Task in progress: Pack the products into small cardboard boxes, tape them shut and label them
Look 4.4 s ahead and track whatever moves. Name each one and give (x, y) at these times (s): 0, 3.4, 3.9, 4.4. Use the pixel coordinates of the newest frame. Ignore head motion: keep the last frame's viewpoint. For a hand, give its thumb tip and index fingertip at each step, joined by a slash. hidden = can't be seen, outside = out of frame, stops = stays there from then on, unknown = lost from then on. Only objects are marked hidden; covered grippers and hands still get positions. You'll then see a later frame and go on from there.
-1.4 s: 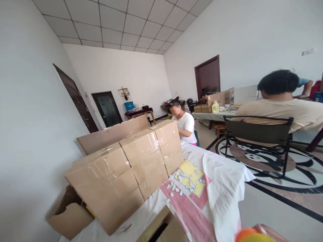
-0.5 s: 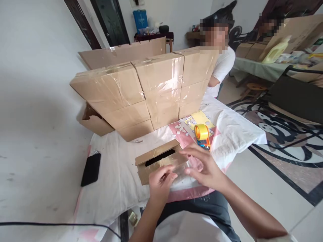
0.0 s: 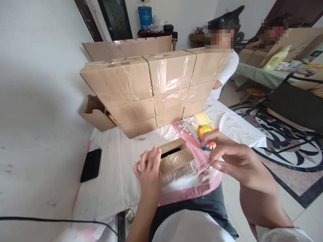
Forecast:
small cardboard box: (173, 162) (174, 154) (174, 157) (179, 158)
small white label: hidden hidden (211, 132) (192, 151)
strip of clear tape: (186, 171) (166, 157) stops
left hand: (157, 165)/(160, 153) (173, 167)/(183, 162) (175, 170)/(183, 164) (179, 174)/(184, 165)
right hand: (209, 162)/(209, 167) (204, 136)/(201, 134) (210, 132)/(209, 132) (193, 150)/(191, 147)

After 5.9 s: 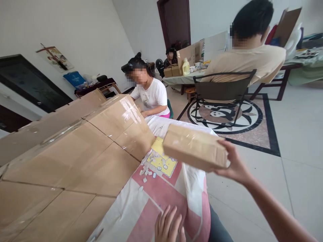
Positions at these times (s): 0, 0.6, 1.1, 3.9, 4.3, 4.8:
small cardboard box: (194, 148) (179, 122) (163, 122) hidden (141, 145) (141, 145)
left hand: (181, 222)/(180, 210) (180, 209)/(183, 199) (183, 205)/(183, 199) outside outside outside
right hand: (211, 168)/(217, 142) (194, 131)/(191, 118) (175, 123)/(173, 117) outside outside outside

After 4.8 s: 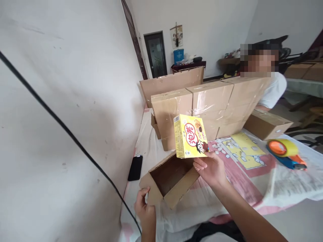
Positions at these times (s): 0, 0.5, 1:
small cardboard box: (171, 179) (178, 172) (188, 181)
yellow snack box: (191, 136) (206, 146) (193, 159)
left hand: (153, 193)/(149, 190) (160, 177)/(155, 174) (161, 169)/(159, 168)
right hand: (204, 150)/(204, 153) (223, 158)/(212, 161) (218, 172)/(209, 158)

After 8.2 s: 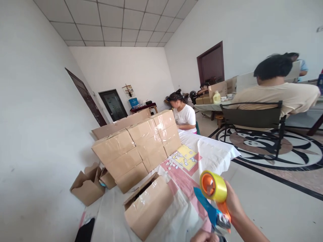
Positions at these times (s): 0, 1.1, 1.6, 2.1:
small cardboard box: (149, 205) hidden hidden (145, 189)
tape dispenser with yellow roll: hidden (196, 189) (194, 166) (186, 157)

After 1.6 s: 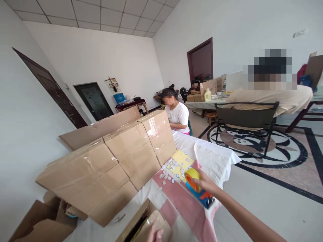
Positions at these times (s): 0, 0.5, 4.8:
small cardboard box: hidden outside (143, 231)
tape dispenser with yellow roll: (198, 186) (191, 175) (191, 173)
right hand: (193, 179)/(192, 171) (180, 170)/(182, 161) outside/(136, 231)

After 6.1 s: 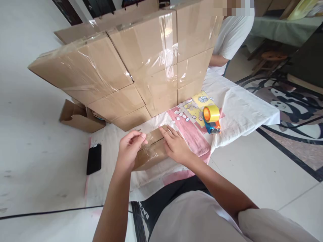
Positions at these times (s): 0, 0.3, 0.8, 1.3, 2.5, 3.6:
strip of clear tape: (153, 139) (158, 139) (158, 137) (157, 138) (146, 148) (150, 146)
left hand: (145, 134)/(143, 138) (152, 137)/(149, 141) (158, 139)/(154, 137) (158, 138)/(153, 135) (160, 162)/(166, 153) (158, 163)/(166, 158)
right hand: (165, 142)/(159, 127) (169, 141)/(167, 120) (171, 141)/(172, 119) (171, 141)/(170, 120) (155, 139)/(154, 126) (204, 93)/(208, 96)

